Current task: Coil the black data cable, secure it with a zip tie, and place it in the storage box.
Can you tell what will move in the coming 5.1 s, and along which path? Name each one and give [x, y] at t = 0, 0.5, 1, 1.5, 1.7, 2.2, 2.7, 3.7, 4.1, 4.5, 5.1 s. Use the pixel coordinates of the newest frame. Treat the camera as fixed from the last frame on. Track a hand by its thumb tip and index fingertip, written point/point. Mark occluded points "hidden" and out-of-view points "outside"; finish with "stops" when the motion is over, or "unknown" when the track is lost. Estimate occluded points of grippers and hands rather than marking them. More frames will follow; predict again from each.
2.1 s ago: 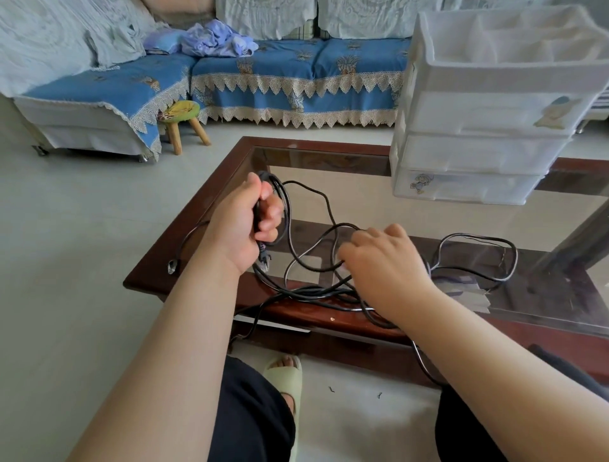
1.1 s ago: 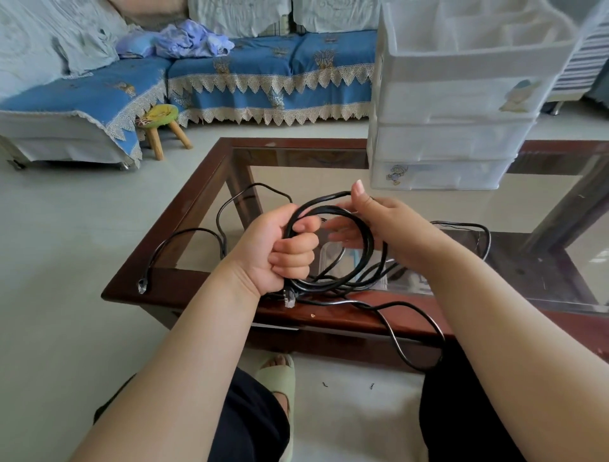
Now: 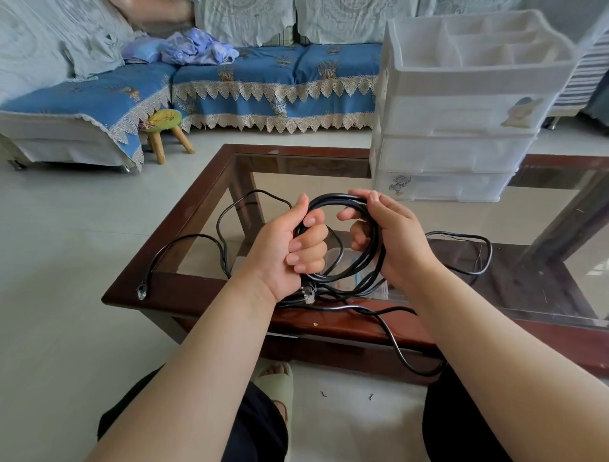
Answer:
black data cable: [335, 262] [282, 224] [274, 227] [284, 261] [288, 275] [339, 292] [345, 291] [337, 272] [328, 275] [328, 283] [319, 255]
left hand: [305, 197]/[309, 225] [215, 178]/[222, 195] [219, 174]/[237, 197] [282, 186]/[299, 215] [304, 198]/[317, 236] [329, 222]/[331, 249] [331, 219]/[333, 249] [311, 195]/[310, 235] [305, 201]/[305, 237] [318, 216]/[315, 255] [267, 179]/[271, 210]
right hand: [369, 193]/[347, 194] [312, 247]/[317, 265] [340, 230]/[357, 235] [301, 278]/[309, 277] [294, 289]/[302, 290] [334, 239]/[354, 229] [346, 221]/[352, 248] [370, 196]/[393, 222] [368, 199]/[375, 243] [370, 194]/[387, 229] [390, 186]/[385, 230]

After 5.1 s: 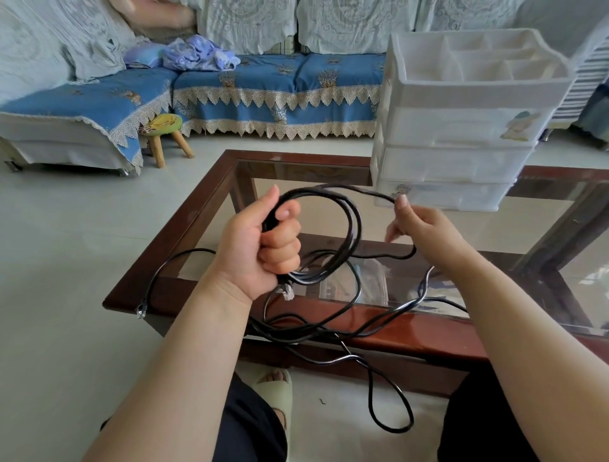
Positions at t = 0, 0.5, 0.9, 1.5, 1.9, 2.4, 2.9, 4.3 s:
black data cable: [325, 262] [283, 237] [292, 239] [321, 202] [321, 225] [353, 303] [357, 289] [318, 236]
left hand: [277, 187]/[281, 218] [231, 190]/[242, 203] [263, 187]/[283, 208] [345, 215]/[343, 231] [349, 236]/[338, 254] [339, 219]/[343, 262] [336, 208]/[345, 242] [265, 189]/[276, 208]
right hand: [395, 195]/[389, 238] [365, 232]/[372, 236] [332, 284]/[315, 257] [334, 285]/[331, 265] [333, 295]/[355, 309] [355, 243]/[352, 248] [391, 214]/[385, 251] [352, 295]/[352, 324]

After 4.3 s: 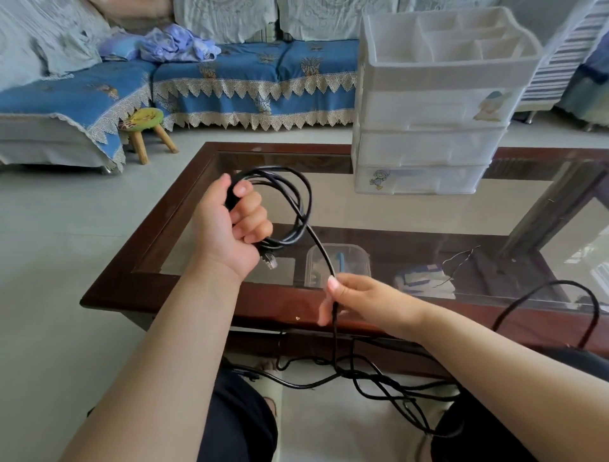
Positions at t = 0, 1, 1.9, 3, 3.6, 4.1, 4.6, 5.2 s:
black data cable: [287, 224] [337, 244] [329, 258] [349, 274] [259, 207] [304, 232] [326, 262] [337, 303]
left hand: [232, 178]/[241, 196] [323, 212]/[327, 249] [317, 199]/[287, 226] [321, 200]/[313, 242] [178, 167]/[206, 195] [259, 165]/[287, 214] [318, 193]/[318, 238] [348, 223]/[348, 275]
right hand: [325, 281]/[326, 309] [322, 280]/[322, 282] [341, 307]/[334, 245] [383, 217]/[377, 245] [366, 310]/[364, 298] [336, 296]/[341, 302] [325, 289]/[325, 293] [319, 276]/[340, 238]

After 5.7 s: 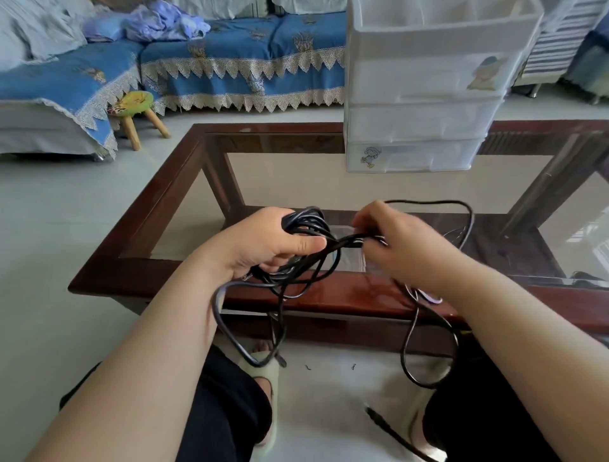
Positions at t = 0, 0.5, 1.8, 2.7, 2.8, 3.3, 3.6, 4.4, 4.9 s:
black data cable: [304, 259] [294, 232] [279, 226] [308, 239] [310, 242] [293, 236] [275, 234] [271, 221] [271, 206]
left hand: [327, 242]/[303, 241] [294, 201]/[273, 216] [264, 180]/[259, 206] [278, 185]/[274, 218] [274, 188]/[278, 218] [258, 184]/[270, 215] [238, 181]/[237, 214] [241, 178]/[239, 209] [229, 167]/[231, 199]
right hand: [362, 239]/[350, 221] [366, 269]/[380, 286] [438, 179]/[434, 198] [356, 258]/[346, 225] [342, 256]/[328, 237] [299, 290]/[314, 210] [312, 284]/[291, 272] [357, 236]/[358, 230] [406, 231]/[386, 236]

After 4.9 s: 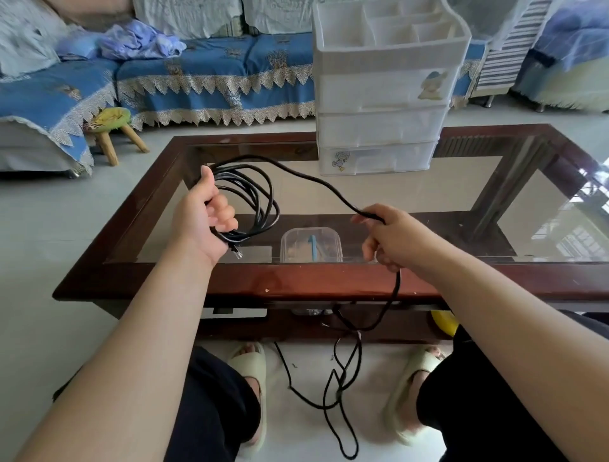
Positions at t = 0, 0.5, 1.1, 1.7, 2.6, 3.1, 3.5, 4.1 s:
black data cable: [249, 202] [295, 235] [307, 236] [275, 211] [223, 200] [263, 205] [279, 213] [311, 269]
left hand: [211, 168]/[213, 197] [262, 182]/[262, 216] [268, 177]/[286, 217] [220, 159]/[244, 190] [173, 201]/[179, 201] [234, 167]/[263, 197] [296, 195]/[305, 216] [303, 194]/[309, 245]
right hand: [368, 219]/[352, 225] [338, 205]/[316, 234] [340, 198]/[315, 221] [339, 206]/[335, 237] [322, 237]/[325, 232] [324, 274]/[307, 261] [287, 268]/[297, 249] [305, 226]/[328, 219]

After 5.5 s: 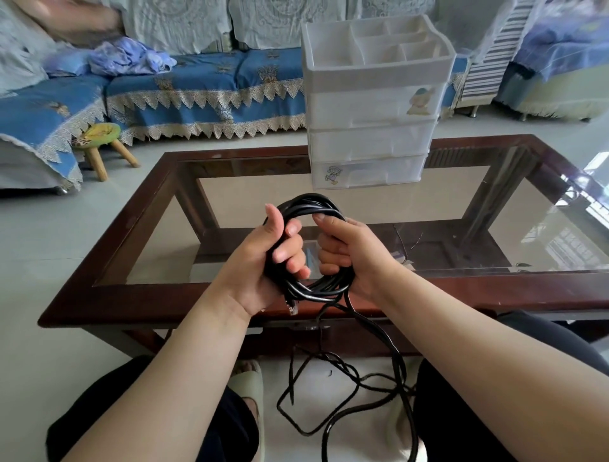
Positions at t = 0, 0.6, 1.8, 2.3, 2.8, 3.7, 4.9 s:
black data cable: [309, 252] [276, 239] [220, 230] [276, 234] [245, 219] [287, 210] [277, 261]
left hand: [281, 205]/[293, 238] [230, 186]/[248, 210] [152, 205]/[181, 220] [221, 186]/[243, 217] [176, 182]/[201, 204] [287, 193]/[294, 229] [265, 204]/[290, 251]
right hand: [314, 216]/[333, 232] [314, 238]/[314, 249] [416, 196]/[396, 194] [350, 284]/[332, 266] [333, 273]/[339, 282] [304, 272]/[305, 288] [279, 267]/[292, 269]

